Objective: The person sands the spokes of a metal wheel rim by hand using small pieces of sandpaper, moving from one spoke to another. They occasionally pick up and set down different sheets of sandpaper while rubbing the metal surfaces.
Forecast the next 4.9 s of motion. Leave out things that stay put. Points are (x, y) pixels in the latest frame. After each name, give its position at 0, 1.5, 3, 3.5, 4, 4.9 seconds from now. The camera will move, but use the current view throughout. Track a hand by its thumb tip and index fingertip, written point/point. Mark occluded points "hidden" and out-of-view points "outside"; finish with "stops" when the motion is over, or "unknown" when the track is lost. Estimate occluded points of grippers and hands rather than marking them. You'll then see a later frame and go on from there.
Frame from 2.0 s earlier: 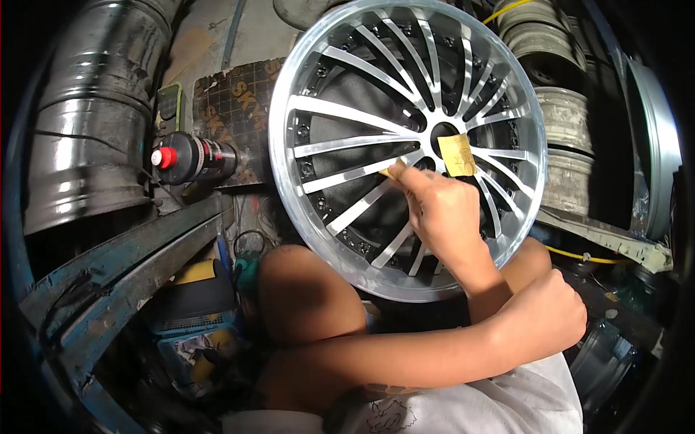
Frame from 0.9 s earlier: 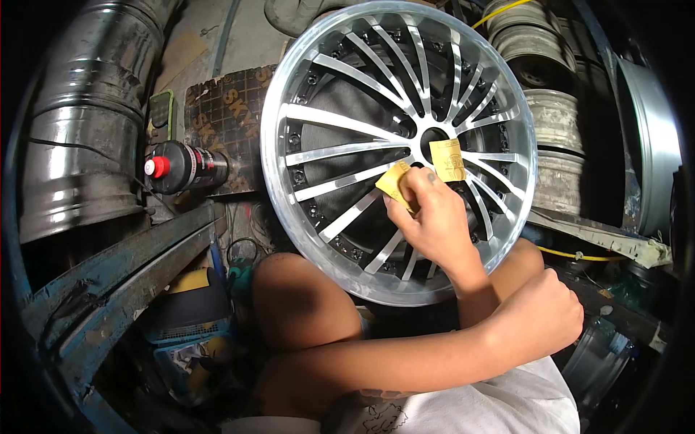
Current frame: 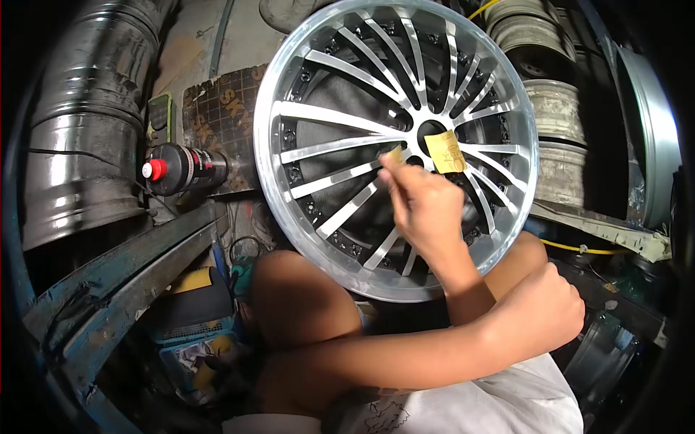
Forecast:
folded yellow and grey sandpaper piece: (392, 157) (363, 170) (379, 164) (363, 174) (370, 171) (409, 193)
right hand: (385, 174)/(386, 167) (363, 186)/(364, 181) (386, 188)/(385, 178) (382, 201)/(366, 177) (389, 196)/(366, 176) (399, 191)/(402, 184)

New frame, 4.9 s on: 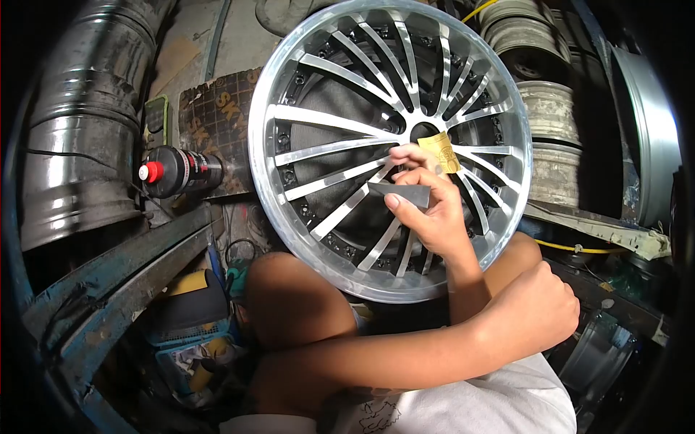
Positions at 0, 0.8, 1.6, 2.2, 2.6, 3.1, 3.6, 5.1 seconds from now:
folded yellow and grey sandpaper piece: (402, 194) (357, 169) (359, 171) (355, 166) (355, 171) (358, 169) (373, 173) (358, 181)
right hand: (391, 192)/(395, 186) (368, 188)/(357, 174) (363, 193)/(357, 180) (368, 194)/(358, 182) (370, 189)/(359, 179) (369, 189)/(356, 177) (383, 185)/(372, 165) (379, 202)/(360, 184)

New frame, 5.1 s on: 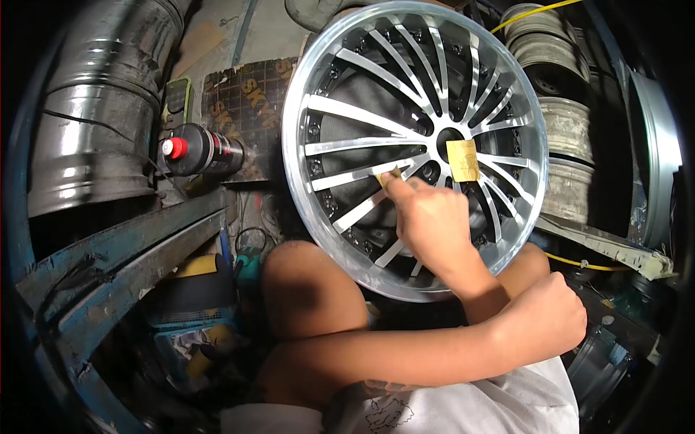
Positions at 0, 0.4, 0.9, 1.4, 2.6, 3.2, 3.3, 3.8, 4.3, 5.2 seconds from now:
folded yellow and grey sandpaper piece: (387, 177) (389, 171) (389, 179) (387, 173) (382, 180) (389, 162) (391, 176) (392, 173) (394, 161) (398, 163)
right hand: (405, 199)/(388, 180) (409, 199)/(387, 172) (415, 203)/(390, 178) (404, 200)/(388, 173) (397, 205)/(385, 178) (408, 187)/(389, 160) (406, 199)/(386, 175) (410, 196)/(390, 171) (414, 190)/(388, 166) (412, 198)/(387, 175)

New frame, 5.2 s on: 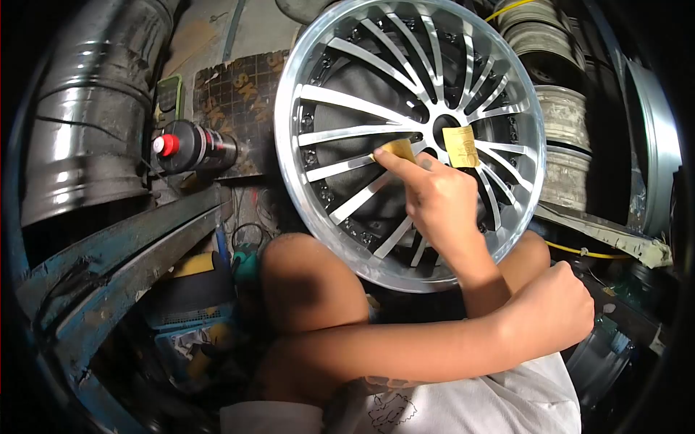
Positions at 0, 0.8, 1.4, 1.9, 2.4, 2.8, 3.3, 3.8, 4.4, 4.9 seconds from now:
folded yellow and grey sandpaper piece: (394, 151) (402, 155) (434, 161) (425, 160) (376, 165) (391, 145) (379, 153) (378, 158) (380, 166) (380, 150)
left hand: (559, 321)/(555, 316) (560, 315)/(556, 311) (558, 305)/(553, 301) (560, 307)/(556, 303) (561, 310)/(557, 305) (564, 312)/(561, 306) (558, 313)/(554, 307) (556, 316)/(553, 309) (558, 317)/(554, 312) (556, 321)/(553, 315)
right hand: (410, 187)/(383, 163) (409, 177)/(390, 160) (416, 180)/(410, 157) (427, 175)/(410, 160) (391, 188)/(382, 161) (405, 179)/(385, 141) (398, 177)/(391, 147) (400, 183)/(386, 154) (407, 185)/(392, 157) (406, 177)/(391, 143)

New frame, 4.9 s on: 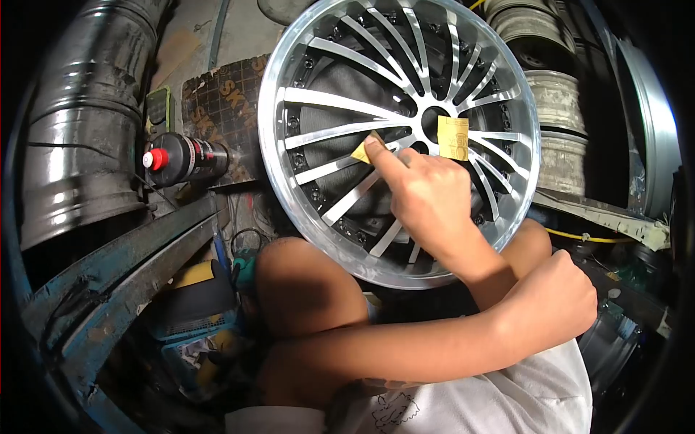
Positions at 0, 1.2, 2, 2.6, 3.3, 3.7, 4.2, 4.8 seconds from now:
folded yellow and grey sandpaper piece: (367, 148) (369, 163) (381, 154) (443, 165) (423, 156) (395, 157) (382, 154) (387, 147)
left hand: (560, 311)/(556, 306) (559, 312)/(555, 307) (554, 308)/(549, 304) (530, 331)/(532, 322) (547, 350)/(547, 340) (536, 335)/(536, 324) (545, 330)/(541, 319) (535, 327)/(532, 318)
right hand: (395, 174)/(377, 140) (392, 182)/(366, 161) (399, 173)/(382, 154) (455, 161)/(436, 164) (414, 161)/(405, 153) (385, 172)/(392, 154) (396, 172)/(378, 151) (395, 170)/(380, 154)

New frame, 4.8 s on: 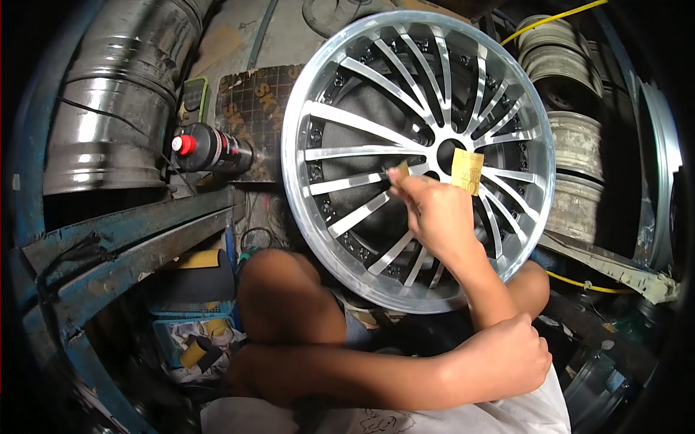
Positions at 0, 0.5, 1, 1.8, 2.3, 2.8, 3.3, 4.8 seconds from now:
folded yellow and grey sandpaper piece: (400, 171) (401, 186) (371, 189) (379, 185) (389, 188) (384, 176) (445, 196) (380, 181)
left hand: (516, 367)/(514, 357) (531, 361)/(528, 352) (538, 346)/(535, 338) (545, 347)/(542, 341) (550, 344)/(545, 339) (547, 352)/(543, 346) (541, 339)/(536, 335) (547, 337)/(542, 333)
right hand: (404, 194)/(392, 177) (406, 203)/(398, 191) (397, 208)/(379, 181) (404, 207)/(389, 187) (415, 209)/(400, 190) (408, 199)/(389, 174) (443, 219)/(434, 194) (388, 204)/(379, 182)

